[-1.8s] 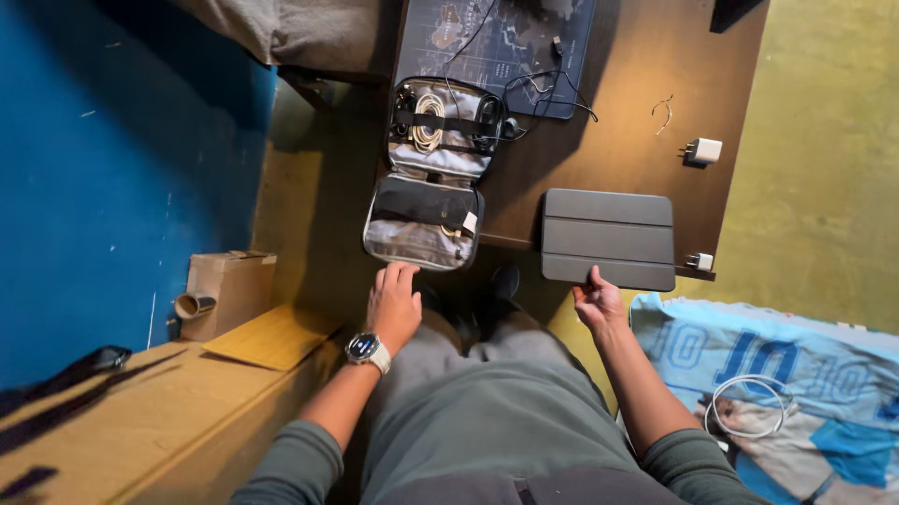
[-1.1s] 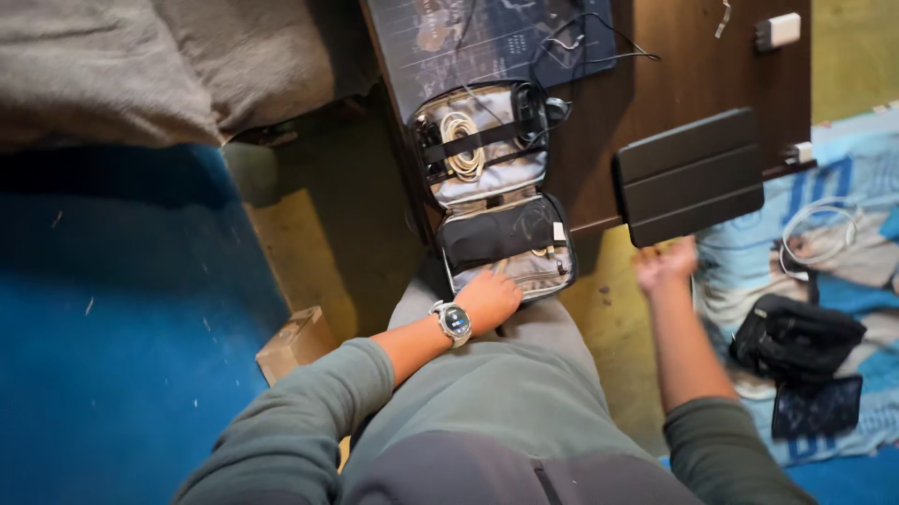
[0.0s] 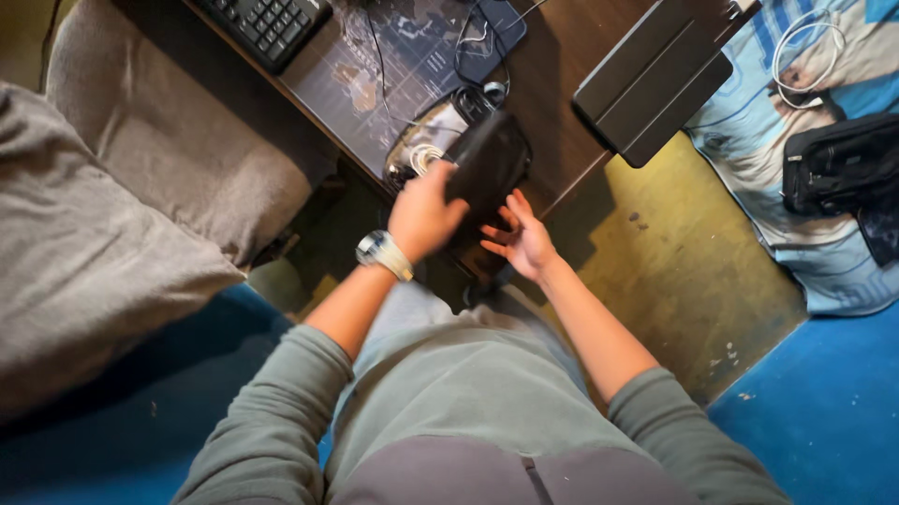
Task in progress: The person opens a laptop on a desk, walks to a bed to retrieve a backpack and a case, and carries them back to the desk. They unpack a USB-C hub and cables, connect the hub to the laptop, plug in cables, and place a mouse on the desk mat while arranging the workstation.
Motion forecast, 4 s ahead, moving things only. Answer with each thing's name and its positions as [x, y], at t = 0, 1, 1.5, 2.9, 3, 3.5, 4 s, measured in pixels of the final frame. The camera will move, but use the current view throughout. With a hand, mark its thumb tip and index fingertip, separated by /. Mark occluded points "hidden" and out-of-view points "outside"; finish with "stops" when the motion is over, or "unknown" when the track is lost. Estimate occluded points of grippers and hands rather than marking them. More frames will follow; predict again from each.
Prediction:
black zippered cable organizer case: [466, 151] [527, 231] [530, 197] [541, 196] stops
wooden desk drawer: hidden hidden hidden [396, 226] [390, 229] [383, 237] [380, 237]
white computer mouse: hidden hidden hidden [431, 228] [431, 228] [431, 228] [411, 253]
left hand: [460, 203]/[449, 171] [461, 236]/[451, 210] [521, 274]/[531, 252] [360, 249]/[380, 256] [354, 263]/[371, 267] [343, 283]/[358, 282] [342, 285]/[357, 285]
right hand: [516, 197]/[514, 186] [560, 264]/[559, 251] [596, 211]/[562, 203] [454, 310]/[458, 303] [436, 310]/[441, 303] [389, 305]/[392, 301] [408, 268]/[416, 238]

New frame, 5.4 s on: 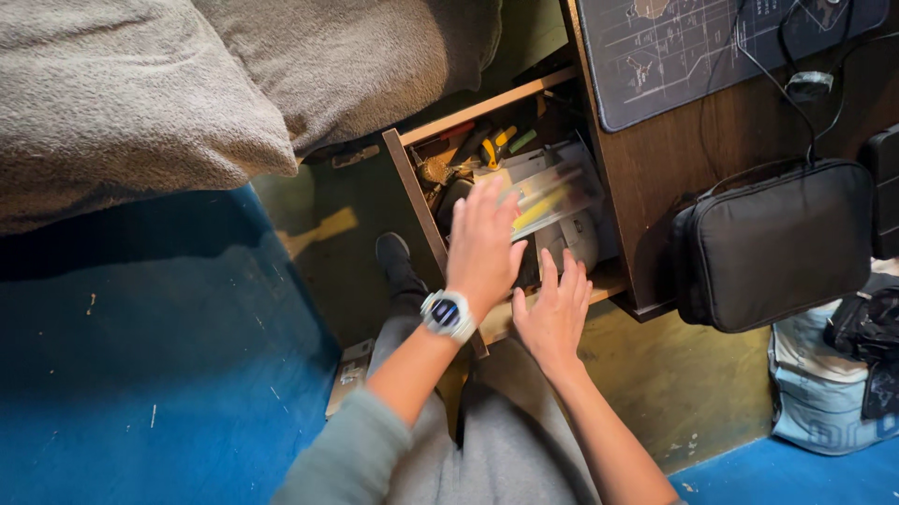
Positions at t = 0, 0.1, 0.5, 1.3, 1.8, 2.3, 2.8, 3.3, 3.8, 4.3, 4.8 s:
wooden desk drawer: hidden hidden hidden [543, 171] [534, 183] [493, 189] [492, 185] [492, 185] [492, 185] [492, 188] [503, 184]
gray USB-C hub with short cable: hidden hidden hidden hidden hidden [465, 227] [475, 235] [488, 246] [506, 262] [544, 298] [548, 309]
left hand: [517, 243]/[507, 191] [483, 250]/[462, 207] [435, 261]/[433, 253] [520, 192]/[528, 192] [486, 181]/[506, 190] [425, 216]/[437, 223] [483, 236]/[482, 231] [479, 241]/[476, 236] [508, 295]/[522, 262] [474, 280]/[450, 252] [498, 277]/[478, 249]
right hand: [517, 293]/[547, 251] [518, 296]/[547, 255] [540, 289]/[568, 254] [602, 274]/[626, 245] [599, 273]/[610, 255] [509, 250]/[515, 239] [498, 286]/[505, 280] [514, 303]/[518, 295] [533, 270]/[511, 265] [561, 287]/[549, 277] [566, 298]/[554, 288]

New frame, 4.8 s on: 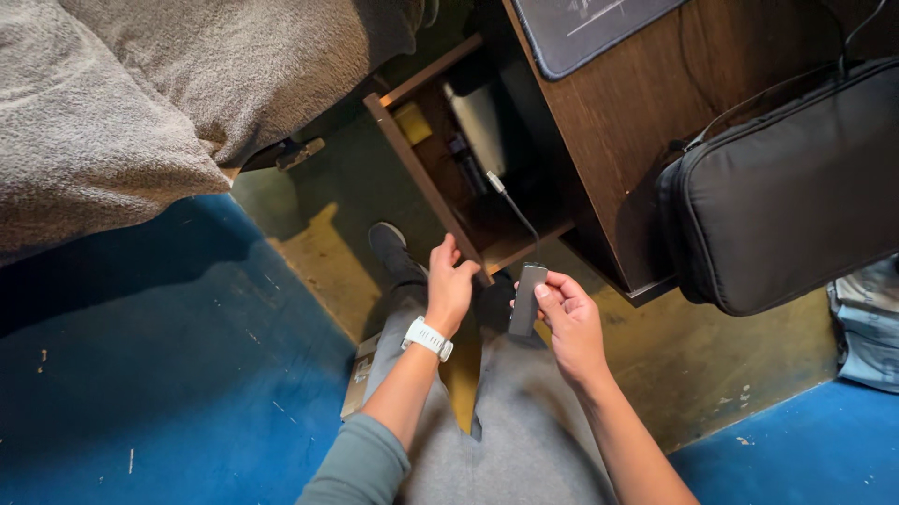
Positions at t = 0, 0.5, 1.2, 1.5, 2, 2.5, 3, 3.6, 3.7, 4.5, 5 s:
wooden desk drawer: [466, 157] [494, 114] hidden hidden hidden hidden hidden hidden hidden hidden hidden
gray USB-C hub with short cable: [527, 299] [560, 320] [843, 462] outside outside outside outside outside outside outside outside
left hand: [474, 265]/[451, 235] [492, 251]/[496, 218] unknown
right hand: [542, 286]/[530, 275] [588, 313]/[573, 291] [837, 405]/[846, 315] outside unknown

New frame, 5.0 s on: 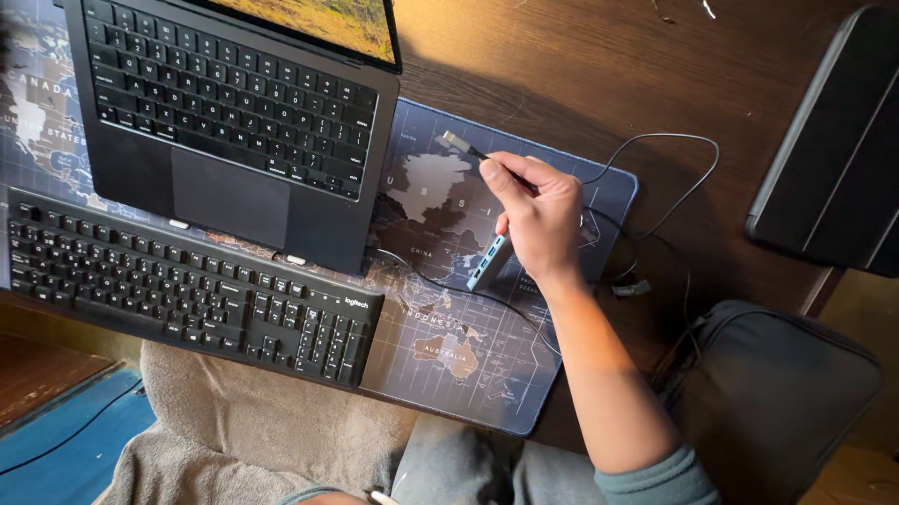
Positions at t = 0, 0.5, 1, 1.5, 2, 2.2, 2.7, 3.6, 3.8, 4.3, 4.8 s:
gray USB-C hub with short cable: [490, 262] [479, 258] [475, 253] [472, 252] [472, 247] [474, 246] [477, 242] [481, 219] [497, 219] [544, 108] [544, 133]
left hand: [464, 368]/[473, 355] [475, 390]/[483, 385] [449, 392]/[458, 399] [59, 58]/[49, 35] [77, 28]/[67, 11] [80, 24]/[73, 4] [74, 19]/[97, 25] [465, 229]/[448, 201] [487, 232]/[471, 198] [513, 175]/[491, 122] [497, 180]/[487, 128]
right hand: [487, 164]/[484, 160] [447, 159]/[448, 154] [438, 153]/[438, 148] [430, 152]/[432, 146] [428, 148]/[429, 145] [426, 145]/[427, 142] [423, 142]/[425, 139] [472, 261]/[498, 228] [484, 252]/[509, 221] [560, 134]/[562, 97] [559, 159]/[564, 126]

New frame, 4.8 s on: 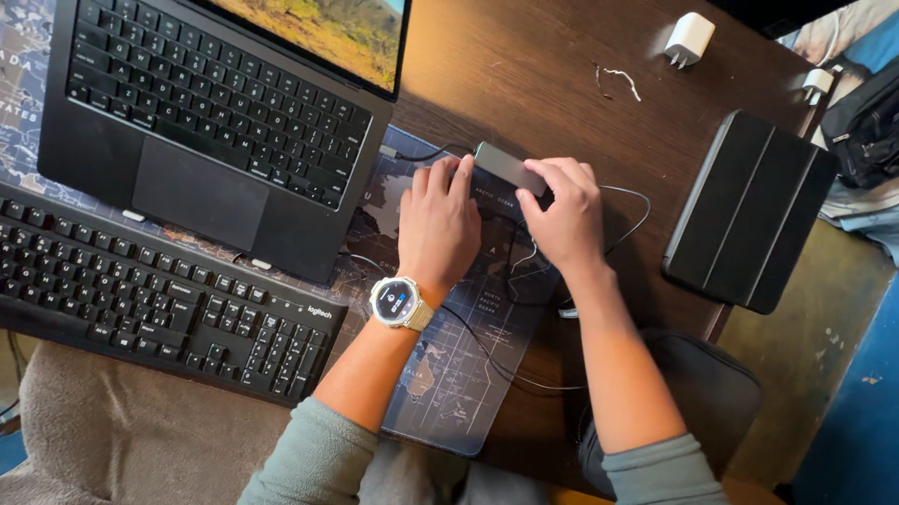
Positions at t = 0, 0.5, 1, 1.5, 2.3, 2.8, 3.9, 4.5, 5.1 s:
thin black USB cable: [534, 267] [534, 267] [534, 267] [534, 267] [543, 336] [588, 395] [650, 356] [549, 342] [577, 371]
left hand: [470, 203]/[466, 156] [475, 251]/[475, 207] [478, 320]/[480, 294] [475, 421]/[481, 389] [456, 382]/[454, 380] [504, 395]/[519, 362] [485, 402]/[487, 373] [597, 357]/[567, 360] [630, 396]/[614, 382]
right hand: [522, 191]/[528, 163] [527, 219]/[554, 178] [538, 358]/[552, 326] [513, 439]/[516, 419] [685, 488]/[686, 474] [799, 486]/[794, 470] outside [615, 443]/[665, 358] [575, 426]/[565, 405]

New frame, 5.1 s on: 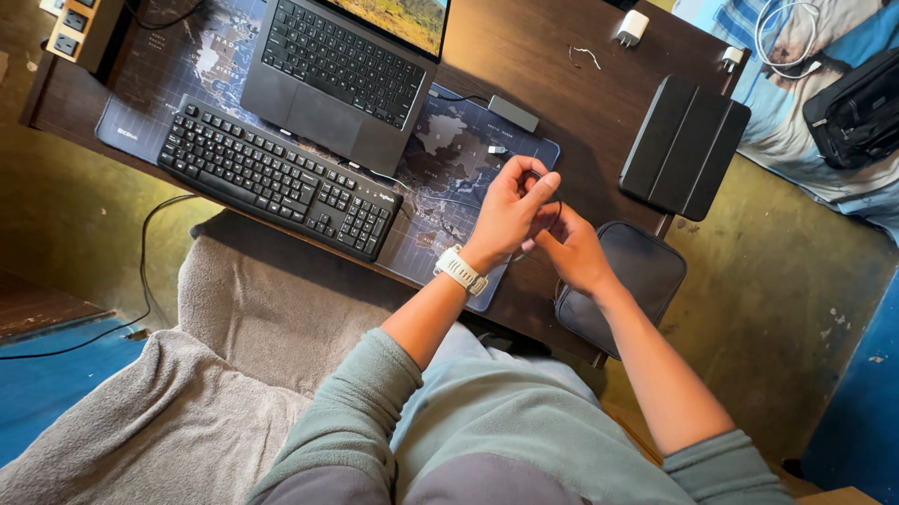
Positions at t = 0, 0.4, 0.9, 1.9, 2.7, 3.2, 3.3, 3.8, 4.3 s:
thin black USB cable: [541, 208] [550, 197] [560, 170] [519, 201] [480, 205] [473, 185] [473, 187] [458, 178] [457, 169]
left hand: [552, 179]/[547, 178] [532, 221]/[539, 197] [452, 208]/[444, 176] [459, 162]/[447, 163] [444, 154]/[439, 159] [444, 166]/[447, 164] [441, 167]/[443, 170] [444, 165]/[443, 161] [443, 178]/[445, 171]
right hand: [536, 230]/[533, 224] [577, 211]/[563, 211] [636, 185]/[613, 190] [586, 188]/[576, 191] [486, 195]/[480, 192] [496, 143]/[489, 151] [494, 138]/[484, 141] [476, 148]/[477, 143] [473, 149]/[463, 154]

